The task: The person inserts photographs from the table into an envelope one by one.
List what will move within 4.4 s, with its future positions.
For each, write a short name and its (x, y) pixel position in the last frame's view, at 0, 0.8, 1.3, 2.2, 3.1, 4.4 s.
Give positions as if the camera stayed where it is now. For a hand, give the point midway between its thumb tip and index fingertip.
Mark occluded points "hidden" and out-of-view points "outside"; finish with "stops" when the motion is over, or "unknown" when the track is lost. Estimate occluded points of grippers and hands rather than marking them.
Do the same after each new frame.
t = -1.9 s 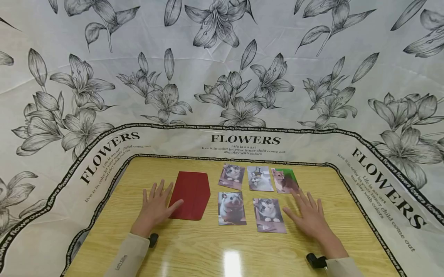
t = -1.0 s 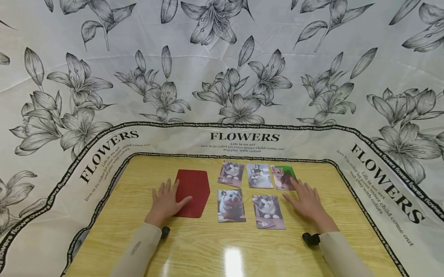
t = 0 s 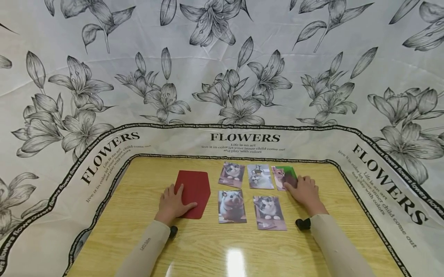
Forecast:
red envelope: (191, 194) (191, 194) (191, 193) (192, 195) (191, 194) (198, 186)
orange kitten photo with green background: (284, 178) (285, 178) (285, 178) (286, 179) (278, 174) (236, 175)
right hand: (298, 180) (300, 185) (301, 183) (305, 179) (297, 176) (254, 175)

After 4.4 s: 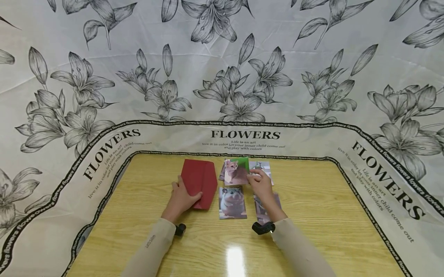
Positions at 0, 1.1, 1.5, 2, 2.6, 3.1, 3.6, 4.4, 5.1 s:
orange kitten photo with green background: (237, 172) (215, 175) (212, 175) (210, 175) (208, 174) (206, 173) (205, 170) (203, 174) (203, 174)
right hand: (255, 172) (232, 176) (227, 175) (222, 176) (219, 176) (214, 176) (211, 176) (232, 173) (271, 174)

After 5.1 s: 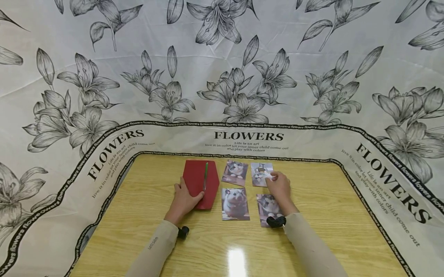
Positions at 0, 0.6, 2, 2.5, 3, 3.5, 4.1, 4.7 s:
pale kitten photo with white background: (262, 174) (262, 174) (263, 175) (263, 177) (264, 171) (256, 170) (244, 171) (232, 172)
right hand: (274, 176) (276, 181) (276, 180) (281, 178) (282, 173) (274, 173) (262, 173) (248, 173)

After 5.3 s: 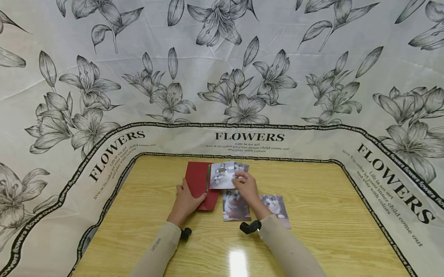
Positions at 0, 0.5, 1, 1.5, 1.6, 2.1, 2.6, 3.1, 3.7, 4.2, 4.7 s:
pale kitten photo with white background: (223, 175) (219, 176) (217, 177) (214, 177) (213, 177) (211, 177) (210, 177) stops
right hand: (240, 177) (237, 177) (233, 178) (227, 177) (226, 178) (222, 179) (218, 178) (216, 178) (217, 178) (233, 176) (249, 175)

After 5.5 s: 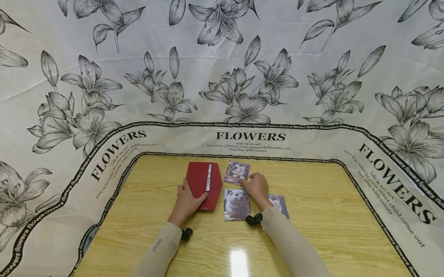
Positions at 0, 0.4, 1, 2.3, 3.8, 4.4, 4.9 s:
gray and white kitten photo with mauve background: (237, 173) (237, 173) (237, 172) (235, 168) (219, 177) (217, 176) (214, 176)
right hand: (251, 178) (248, 178) (248, 179) (251, 171) (237, 179) (233, 179) (230, 178)

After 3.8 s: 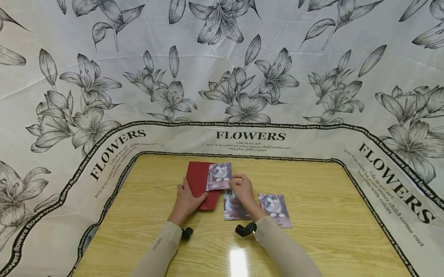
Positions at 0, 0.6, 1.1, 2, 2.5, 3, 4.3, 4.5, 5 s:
right hand: (237, 179) (233, 179) (229, 178) (224, 178) (222, 178) (220, 179) (240, 181) (247, 183) (264, 188)

